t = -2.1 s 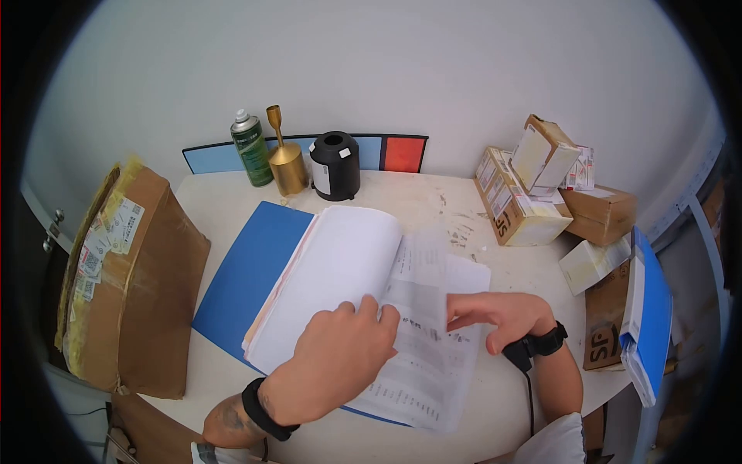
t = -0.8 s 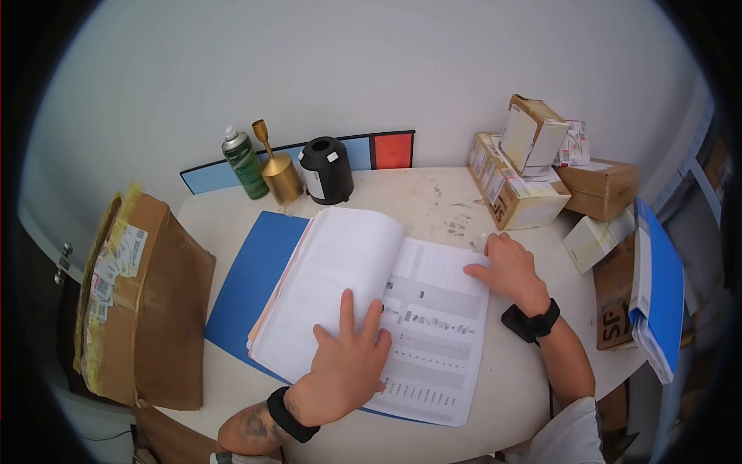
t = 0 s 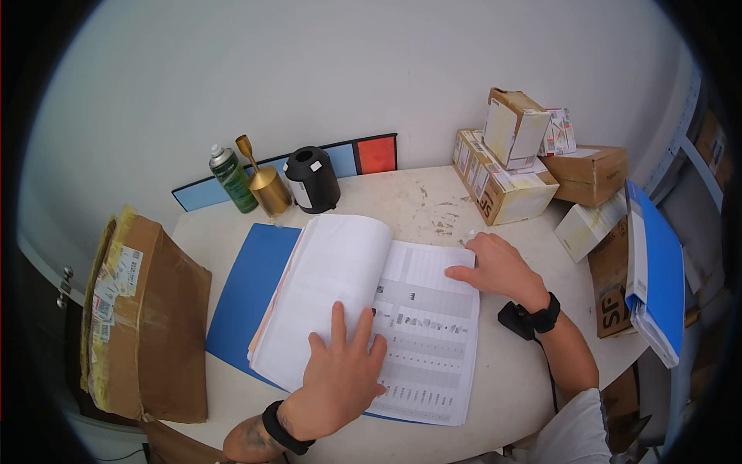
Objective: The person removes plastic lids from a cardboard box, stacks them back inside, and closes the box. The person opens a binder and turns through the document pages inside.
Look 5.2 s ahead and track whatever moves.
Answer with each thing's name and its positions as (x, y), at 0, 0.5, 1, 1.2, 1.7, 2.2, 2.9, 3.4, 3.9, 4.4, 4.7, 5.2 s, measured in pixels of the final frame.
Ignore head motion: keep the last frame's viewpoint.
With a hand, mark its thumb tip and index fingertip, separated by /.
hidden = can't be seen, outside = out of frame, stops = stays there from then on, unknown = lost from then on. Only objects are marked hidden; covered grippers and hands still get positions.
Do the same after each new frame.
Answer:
dark blue binder with documents: (354, 307) (350, 315) (354, 318) (363, 320) (370, 319) (366, 320) (359, 319) (368, 318) (361, 319) (371, 319) (388, 323) (393, 325)
left hand: (378, 391)/(374, 348) (454, 443)/(467, 416) (398, 406)/(423, 365) (412, 405)/(442, 374) (419, 406)/(445, 375) (427, 444)/(453, 406) (433, 443)/(448, 413) outside (408, 418)/(432, 358) (407, 414)/(435, 366) (411, 401)/(436, 374) (416, 406)/(456, 382)
right hand: (455, 269)/(475, 259) (433, 385)/(371, 336) (458, 263)/(465, 246) (466, 255)/(474, 250) (464, 261)/(476, 253) (462, 266)/(476, 258) (463, 260)/(476, 256) (454, 314)/(434, 320) (449, 271)/(445, 246) (461, 270)/(455, 255) (469, 258)/(462, 253) (470, 257)/(462, 251)

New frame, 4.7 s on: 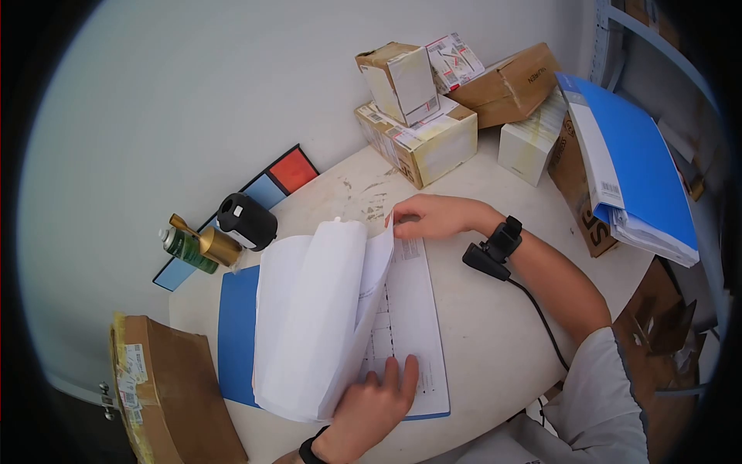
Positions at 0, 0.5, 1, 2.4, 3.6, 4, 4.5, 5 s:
dark blue binder with documents: (336, 331) (336, 332) (334, 332) (329, 339) (378, 321) (410, 300) (415, 306) (489, 330)
bright blue clip binder with documents: (628, 165) (628, 165) (628, 165) (628, 165) (628, 165) (628, 165) (629, 163) (391, 328)
left hand: (390, 397)/(404, 364) (390, 402)/(420, 369) (387, 401)/(414, 369) (261, 382)/(288, 384) (223, 356)/(225, 347) (408, 381)/(394, 325) (383, 361)/(372, 306) (321, 355)/(307, 319)
right hand: (395, 236)/(393, 232) (397, 234)/(392, 230) (398, 231)/(391, 227) (399, 291)/(382, 239) (431, 305)/(416, 267) (496, 294)/(482, 232) (646, 206)/(620, 191) (400, 462)/(395, 458)

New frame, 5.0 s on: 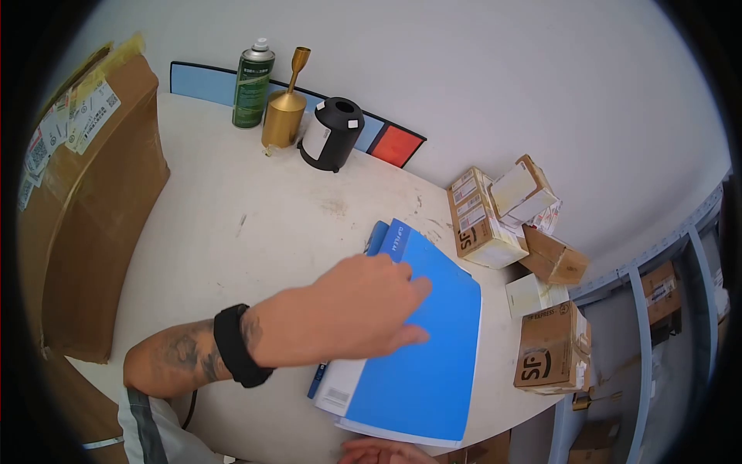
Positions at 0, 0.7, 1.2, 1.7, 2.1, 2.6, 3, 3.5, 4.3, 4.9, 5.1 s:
bright blue clip binder with documents: (412, 342) (400, 330) (384, 293) (383, 306) (404, 312) (401, 310) (418, 311) (416, 307) (411, 307) stops
left hand: (411, 338)/(408, 297) (367, 419)/(398, 372) (272, 356)/(256, 327) (411, 438)/(441, 403) (384, 428)/(418, 379) (380, 418)/(410, 378) (363, 401)/(339, 425) (397, 416)/(418, 384) (390, 426)/(428, 379) (359, 383)/(338, 316) (400, 425)/(435, 366)
right hand: outside/(355, 459) (493, 290)/(488, 279) (478, 259)/(468, 260) (452, 292)/(458, 283) (476, 268)/(468, 268) (472, 260)/(461, 259) stops

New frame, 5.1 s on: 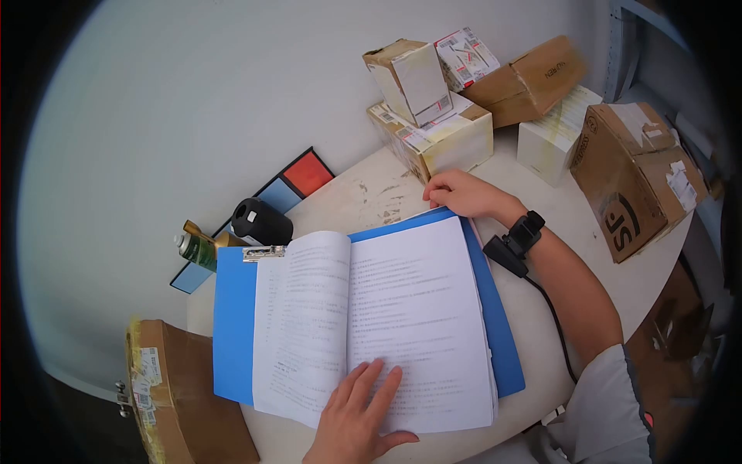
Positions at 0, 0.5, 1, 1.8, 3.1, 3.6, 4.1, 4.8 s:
left hand: (412, 431)/(399, 368) (268, 398)/(236, 377) (402, 428)/(394, 379) (396, 416)/(414, 374) (397, 435)/(396, 383) (403, 432)/(399, 388) (308, 386)/(305, 363) (385, 423)/(390, 384)

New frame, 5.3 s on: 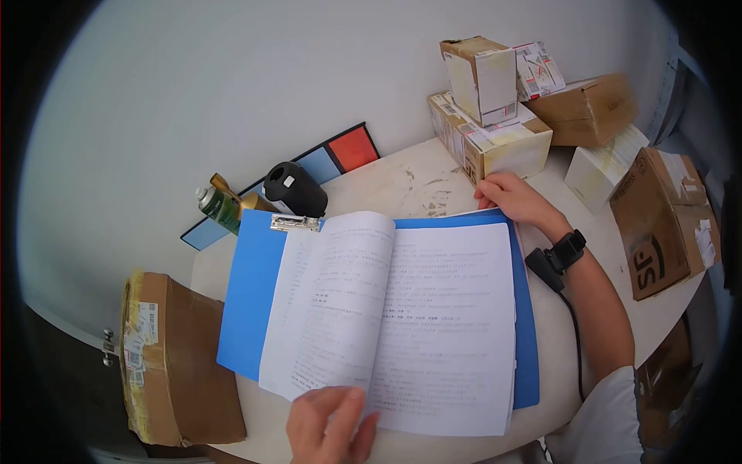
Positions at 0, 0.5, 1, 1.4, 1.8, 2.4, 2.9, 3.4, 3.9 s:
left hand: (374, 418)/(361, 384) (412, 431)/(427, 381) (362, 407)/(348, 364) (410, 436)/(434, 385) (398, 408)/(395, 378) (424, 433)/(442, 381) (343, 375)/(325, 334) (435, 434)/(448, 383) (397, 400)/(388, 358)
right hand: (479, 183)/(480, 202) (480, 189)/(479, 200) (481, 187)/(480, 200) (481, 196)/(479, 202) (479, 197)/(479, 202) (480, 197)/(480, 200) (480, 194)/(481, 201) (479, 197)/(479, 199) (478, 200)/(478, 201)

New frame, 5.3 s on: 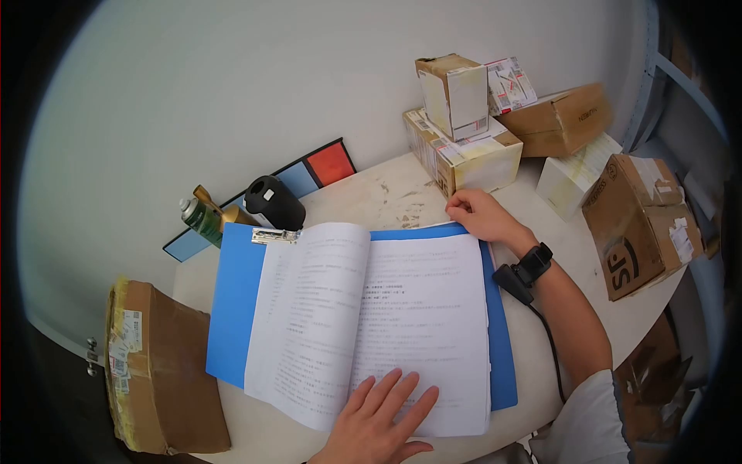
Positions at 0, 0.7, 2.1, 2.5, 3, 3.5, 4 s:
left hand: (420, 430)/(424, 383) (246, 373)/(202, 334) (417, 437)/(428, 381) (398, 429)/(414, 386) (389, 411)/(380, 366) (407, 431)/(412, 377) (247, 377)/(199, 345)

